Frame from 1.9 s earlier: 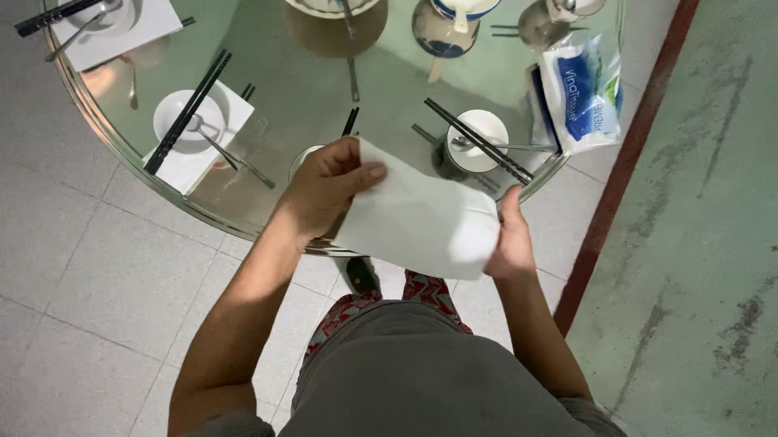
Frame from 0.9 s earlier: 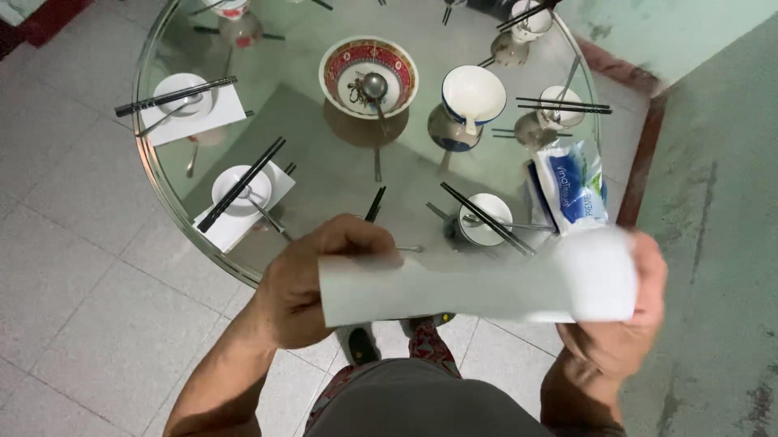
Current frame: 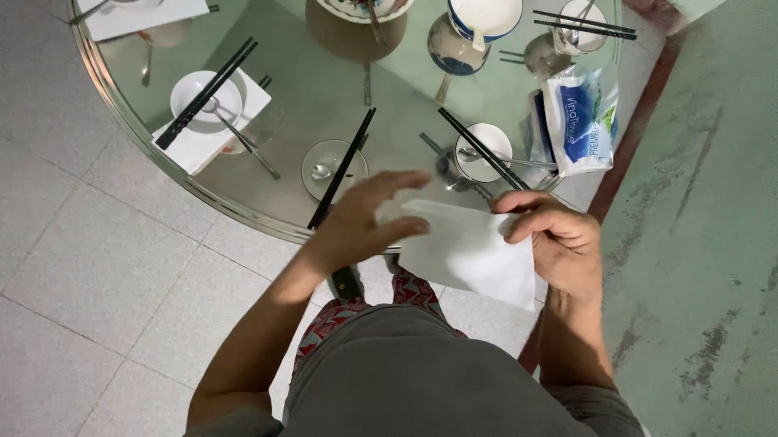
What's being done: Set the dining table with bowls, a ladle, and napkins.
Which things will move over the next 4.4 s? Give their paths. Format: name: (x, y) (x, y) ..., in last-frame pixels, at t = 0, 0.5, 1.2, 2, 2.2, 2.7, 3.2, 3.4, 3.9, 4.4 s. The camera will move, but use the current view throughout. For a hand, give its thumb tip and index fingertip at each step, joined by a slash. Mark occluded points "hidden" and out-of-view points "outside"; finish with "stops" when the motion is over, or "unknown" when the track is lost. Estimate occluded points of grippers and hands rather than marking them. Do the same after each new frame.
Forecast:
white paper napkin: (472, 249) (502, 257) (436, 241) (455, 246) (444, 241) (404, 167) (348, 164) (350, 169) (349, 177) (335, 179)
small white bowl: (334, 171) (334, 171) (334, 171) (339, 167) (341, 168) (313, 109) (296, 118) (308, 139) (304, 149) (292, 148)
pair of black chopsticks: (342, 169) (342, 169) (342, 169) (348, 164) (349, 166) (325, 99) (308, 104) (315, 130) (311, 139) (298, 139)
metal spoon: (353, 175) (353, 175) (353, 175) (364, 174) (366, 174) (347, 112) (335, 115) (341, 135) (339, 141) (326, 136)
left hand: (425, 231)/(424, 177) (461, 249)/(465, 213) (420, 223)/(423, 215) (321, 179)/(313, 175) (320, 183)/(314, 176) (287, 129)/(279, 126) (271, 139)/(266, 141) (283, 158)/(279, 160) (283, 171)/(280, 169) (272, 175)/(270, 171)
right hand: (514, 233)/(512, 239) (528, 233)/(520, 233) (507, 214)/(483, 198) (453, 243)/(460, 244) (451, 239)/(456, 233) (429, 162)/(432, 154) (330, 202)/(328, 193) (325, 226)/(317, 205) (373, 149)/(372, 146) (355, 136)/(358, 134)

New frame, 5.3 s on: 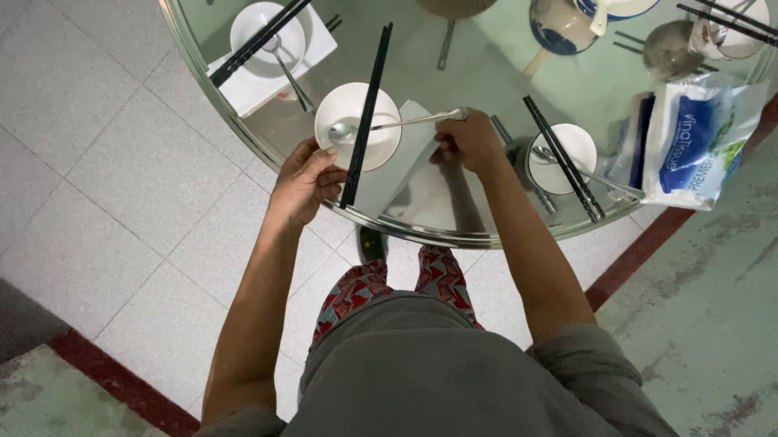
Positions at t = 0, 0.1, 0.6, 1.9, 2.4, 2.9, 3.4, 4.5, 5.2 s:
white paper napkin: (396, 164) (397, 165) (417, 160) stops
white paper napkin: hidden hidden hidden hidden hidden (771, 133) outside (577, 207) (557, 218)
small white bowl: (357, 126) (359, 129) (382, 146) (416, 156) stops
pair of black chopsticks: (367, 115) (367, 118) (393, 136) (464, 156) stops
metal spoon: (394, 124) (394, 126) (414, 147) (417, 158) stops
left hand: (333, 152)/(330, 140) (334, 153)/(331, 142) (354, 162)/(351, 150) (386, 160)/(363, 130) (513, 196)/(509, 173) (561, 238)/(551, 214) (613, 215)/(617, 185) (519, 164)/(501, 153) (530, 188)/(485, 129)
right hand: (436, 126)/(443, 128) (439, 136)/(445, 132) (455, 146)/(463, 144) (577, 215)/(583, 209) (774, 150)/outside outside outside (692, 210)/(650, 169) (617, 219)/(619, 209)

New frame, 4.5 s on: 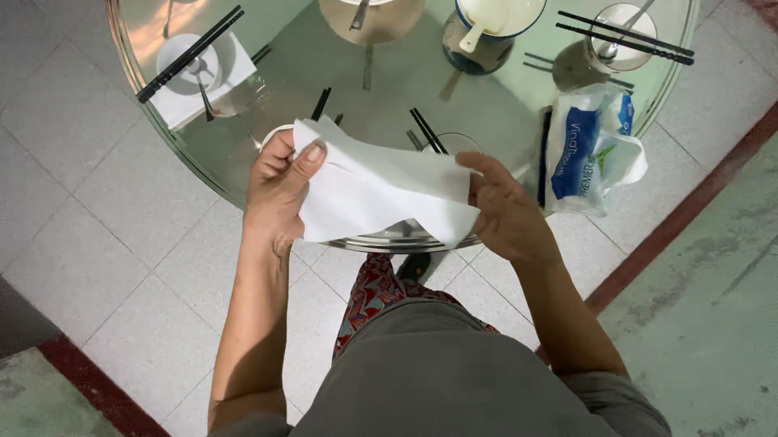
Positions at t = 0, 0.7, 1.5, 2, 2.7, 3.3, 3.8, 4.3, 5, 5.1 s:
white paper napkin: (383, 188) (382, 202) (427, 227) (414, 241) (403, 242) (402, 236) (413, 212) (452, 171) (441, 179) (440, 178)
small white bowl with dark rim: (452, 146) (452, 146) (452, 146) (452, 146) (452, 146) (452, 164) (496, 161) (529, 241) (450, 184) (447, 182)
pair of black chopsticks: (432, 136) (432, 136) (432, 136) (444, 159) (500, 123) (487, 135) (538, 143) (583, 241) (496, 196) (493, 194)
metal spoon: (475, 178) (475, 178) (475, 178) (475, 178) (475, 178) (472, 165) (512, 184) (532, 271) (448, 213) (444, 210)
left hand: (318, 146)/(314, 140) (334, 169)/(295, 119) (419, 272)/(418, 219) (394, 237)/(399, 227) (386, 231)/(390, 223) (387, 223)/(387, 213) (402, 193)/(400, 187) (435, 168)/(432, 166) (419, 218)/(404, 189) (419, 216)/(403, 190)
right hand: (479, 189)/(459, 156) (451, 207)/(454, 198) (457, 250)/(451, 247) (445, 172)/(456, 147) (489, 141)/(497, 141) (475, 136)/(483, 143) (532, 165)/(544, 172) (562, 251)/(565, 254) (476, 196)/(481, 204) (473, 193)/(478, 201)

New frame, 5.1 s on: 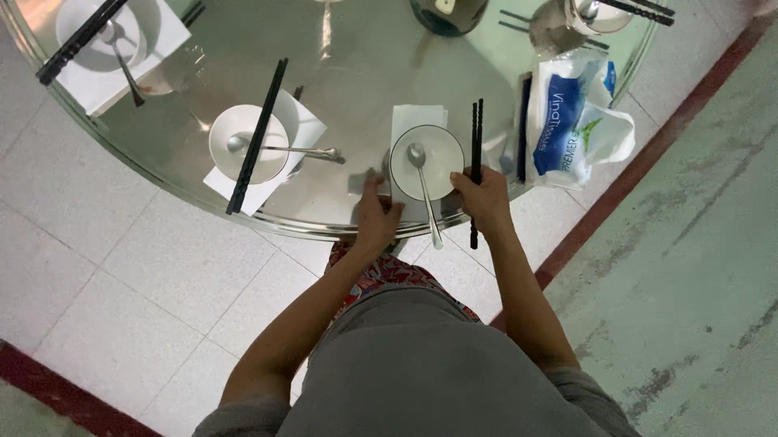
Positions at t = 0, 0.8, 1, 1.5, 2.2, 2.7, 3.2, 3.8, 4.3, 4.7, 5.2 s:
white paper napkin: hidden hidden hidden hidden hidden hidden hidden hidden hidden (588, 125) (618, 127)
pair of black chopsticks: (475, 174) (452, 143) (426, 142) (422, 146) (426, 157) stops
blue and white tissue pack: (571, 119) (571, 119) (571, 119) (571, 119) (571, 119) (571, 119) (571, 119) (558, 123) (552, 123) (555, 122) (593, 123)
left hand: (398, 200)/(379, 173) (406, 194)/(388, 185) (402, 191)/(390, 187) (403, 190)/(392, 187) (402, 190)/(394, 186) (378, 275)/(378, 271) (482, 286)/(480, 274) (609, 201)/(573, 173) (615, 167)/(574, 141) (597, 147)/(590, 137) (654, 151)/(643, 151)
right hand: (455, 173)/(460, 181) (445, 159)/(454, 136) (429, 157)/(430, 133) (418, 155)/(421, 137) (466, 201)/(474, 175) (483, 308)/(490, 288) (571, 322)/(579, 302) (717, 263)/(714, 248) (694, 220)/(683, 208) (675, 156)/(667, 146) (680, 114)/(669, 104)

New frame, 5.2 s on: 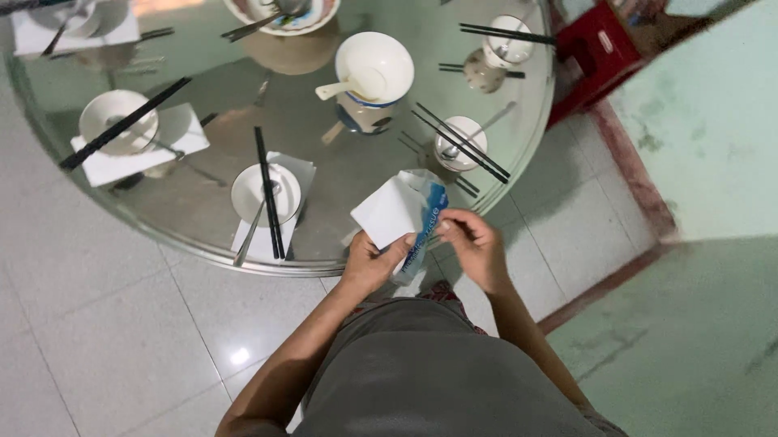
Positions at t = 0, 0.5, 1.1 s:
white paper napkin: (389, 211) (442, 238) (508, 204)
blue and white tissue pack: (417, 225) (409, 236) (399, 250)
left hand: (412, 242)/(407, 240) (396, 214)/(412, 208) (456, 218)/(447, 211)
right hand: (445, 224)/(441, 215) (498, 167)/(442, 171) (545, 146)/(532, 120)

